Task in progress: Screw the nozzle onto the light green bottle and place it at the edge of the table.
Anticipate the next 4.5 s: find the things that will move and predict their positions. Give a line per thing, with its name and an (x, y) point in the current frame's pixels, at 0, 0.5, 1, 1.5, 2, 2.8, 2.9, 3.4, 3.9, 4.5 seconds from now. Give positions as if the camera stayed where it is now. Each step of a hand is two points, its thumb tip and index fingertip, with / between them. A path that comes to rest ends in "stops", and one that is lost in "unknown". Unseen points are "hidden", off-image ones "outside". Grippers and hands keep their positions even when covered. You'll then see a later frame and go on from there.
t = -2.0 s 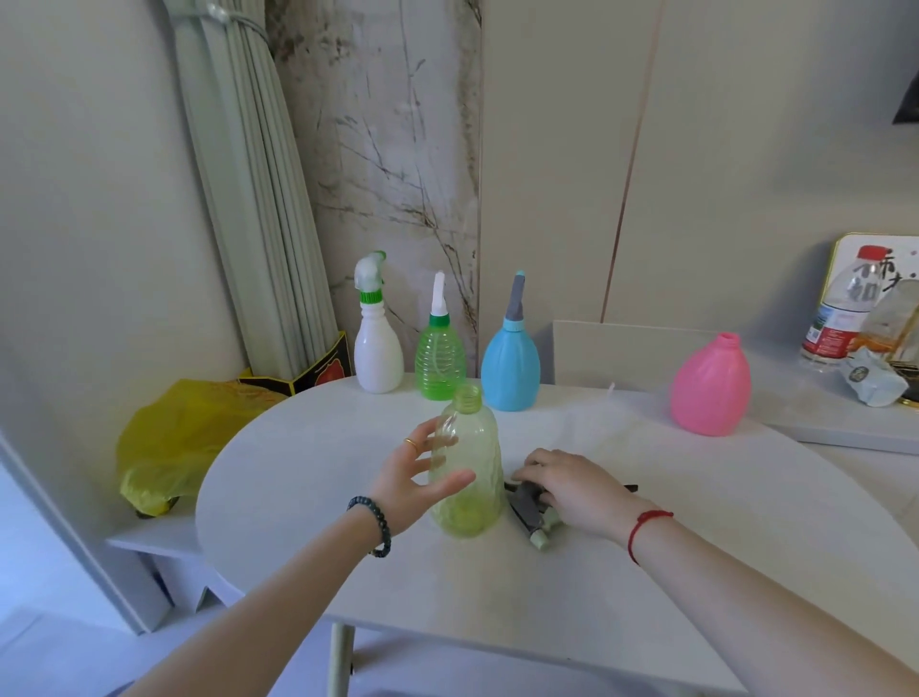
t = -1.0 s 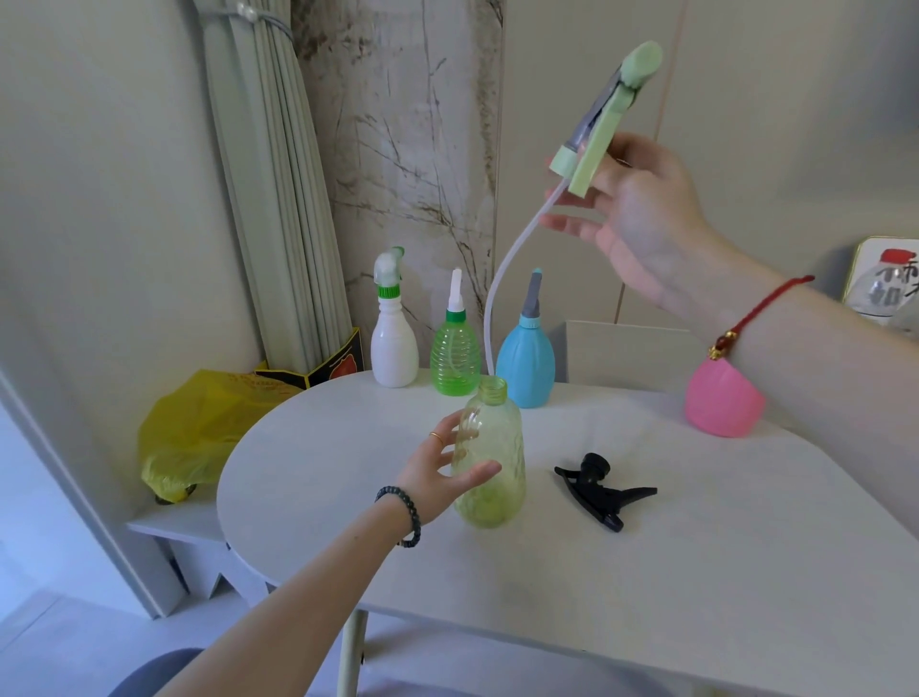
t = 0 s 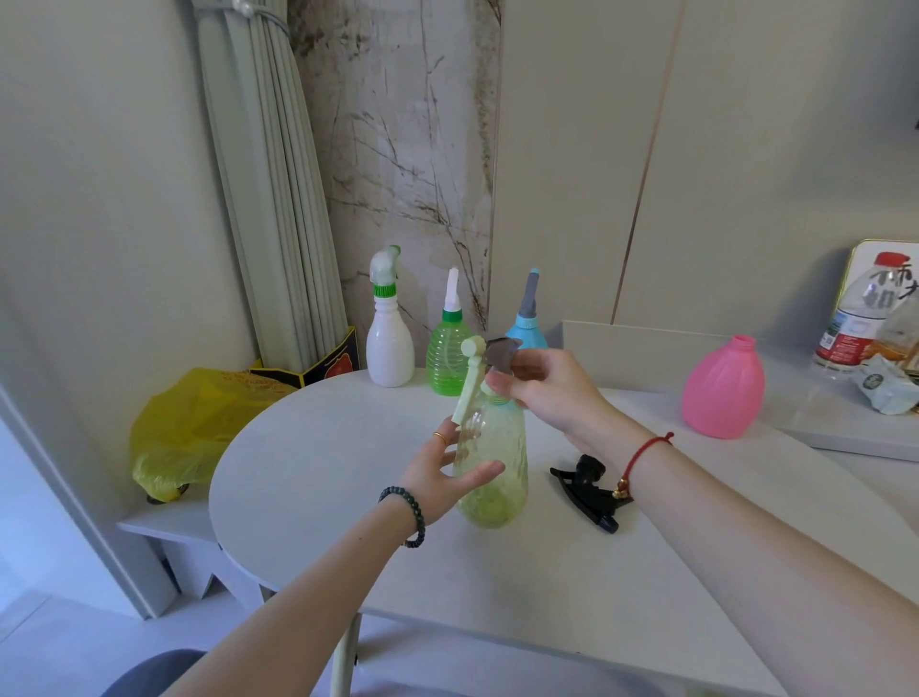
left hand: (501, 462)/(466, 413) (503, 462)/(472, 407) (478, 338)/(475, 301) (504, 321)/(506, 321) (501, 322)/(503, 324) (501, 327)/(503, 327) (501, 326)/(503, 329) (495, 332)/(497, 326) (498, 333)/(501, 324) (505, 481)/(482, 426)
right hand: (479, 374)/(482, 368) (468, 372)/(496, 361) (467, 379)/(482, 367) (480, 385)/(506, 362) (473, 384)/(503, 358) (478, 385)/(497, 362) (471, 387)/(493, 361) (472, 389)/(480, 367) (483, 385)/(479, 375) (476, 392)/(481, 382)

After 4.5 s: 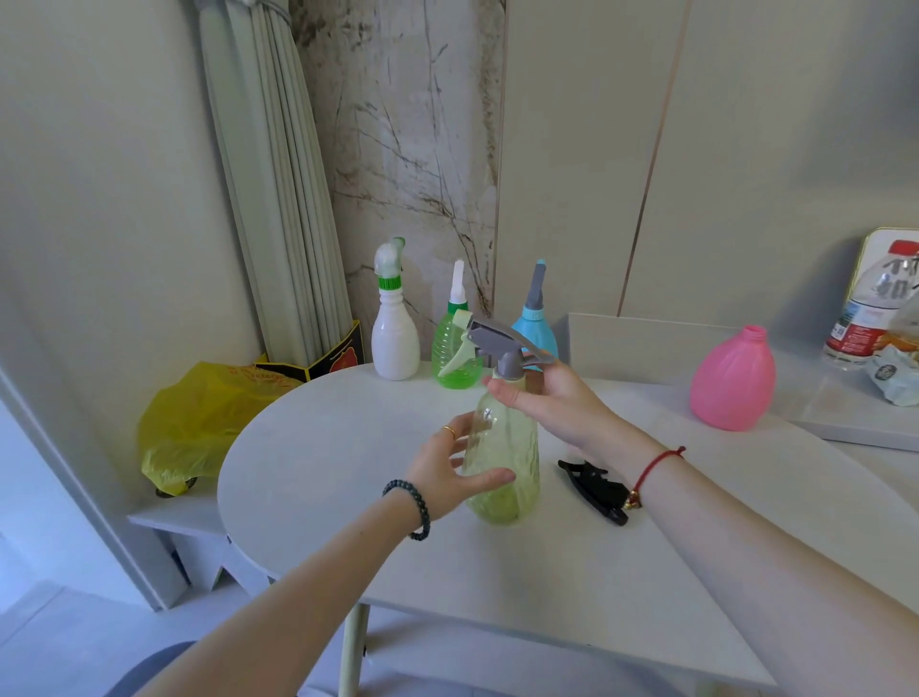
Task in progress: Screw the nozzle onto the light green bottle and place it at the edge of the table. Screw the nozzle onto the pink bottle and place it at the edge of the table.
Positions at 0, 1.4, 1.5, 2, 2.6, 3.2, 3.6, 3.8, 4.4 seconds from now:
light green translucent bottle: (503, 454) (499, 457) (499, 456) (620, 321) (625, 354) (622, 368) stops
gray and light green spray nozzle: (497, 345) (641, 276) stops
pink bottle: (732, 381) (732, 381) (732, 381) (732, 381) (732, 381) (735, 374) (640, 341) (565, 392) (511, 466)
black spray nozzle: (596, 490) (596, 490) (596, 490) (596, 490) (596, 490) (596, 490) (596, 490) (596, 490) (639, 408)
left hand: (514, 473)/(490, 418) (473, 452)/(476, 409) (472, 457)/(476, 419) (608, 333)/(584, 305) (624, 362)/(595, 339) (696, 379)/(680, 345) (648, 362)/(628, 303) (579, 403)/(559, 349) (522, 476)/(496, 418)
right hand: (485, 384)/(489, 373) (508, 484)/(517, 402) (503, 504)/(523, 413) (598, 348)/(627, 305) (615, 376)/(640, 342) (708, 390)/(763, 349) (622, 381)/(661, 301) (583, 398)/(578, 347) (609, 418)/(597, 400)

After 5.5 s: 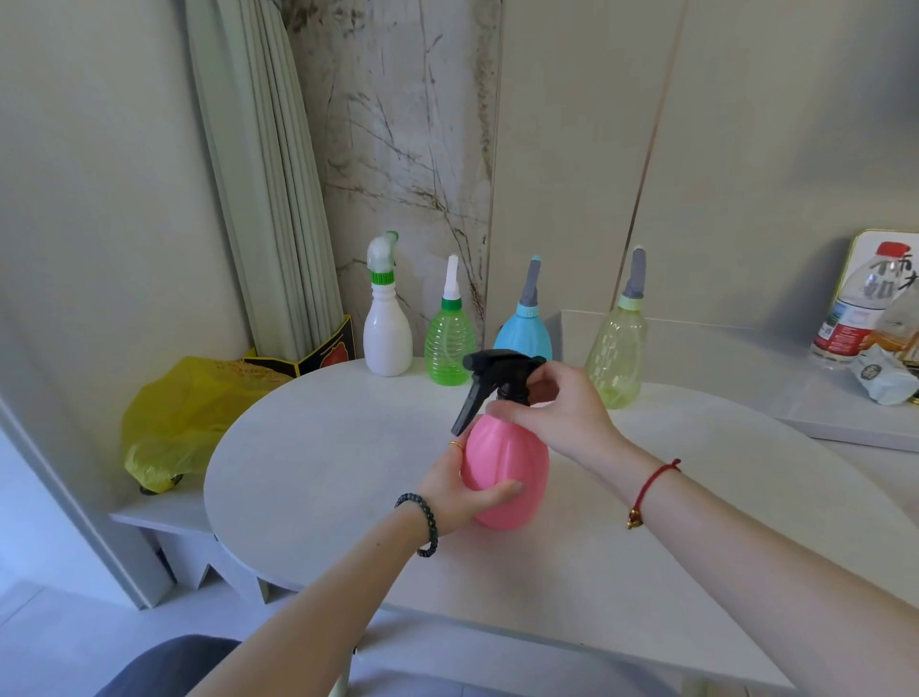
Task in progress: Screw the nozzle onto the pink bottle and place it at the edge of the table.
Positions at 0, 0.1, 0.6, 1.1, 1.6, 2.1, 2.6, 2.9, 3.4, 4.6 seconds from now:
pink bottle: (505, 470) (505, 469) (507, 467) (507, 467) (507, 468) (508, 467) (508, 467) (508, 468) (510, 468) (548, 483)
black spray nozzle: (497, 377) (492, 375) (497, 364) (514, 371) (513, 374) (529, 397) (511, 368) (523, 373) (542, 386) (560, 378)
left hand: (521, 483)/(487, 417) (521, 483)/(487, 413) (525, 483)/(493, 414) (525, 484)/(493, 415) (524, 484)/(493, 414) (527, 484)/(497, 415) (528, 483)/(495, 413) (526, 482)/(494, 413) (529, 484)/(500, 415) (532, 467)/(530, 427)
right hand: (483, 405)/(511, 389) (477, 402)/(506, 384) (512, 366)/(507, 353) (517, 357)/(500, 362) (510, 370)/(504, 365) (510, 356)/(521, 369) (489, 359)/(519, 372) (513, 376)/(526, 364) (515, 368)/(519, 340) (576, 470)/(612, 402)

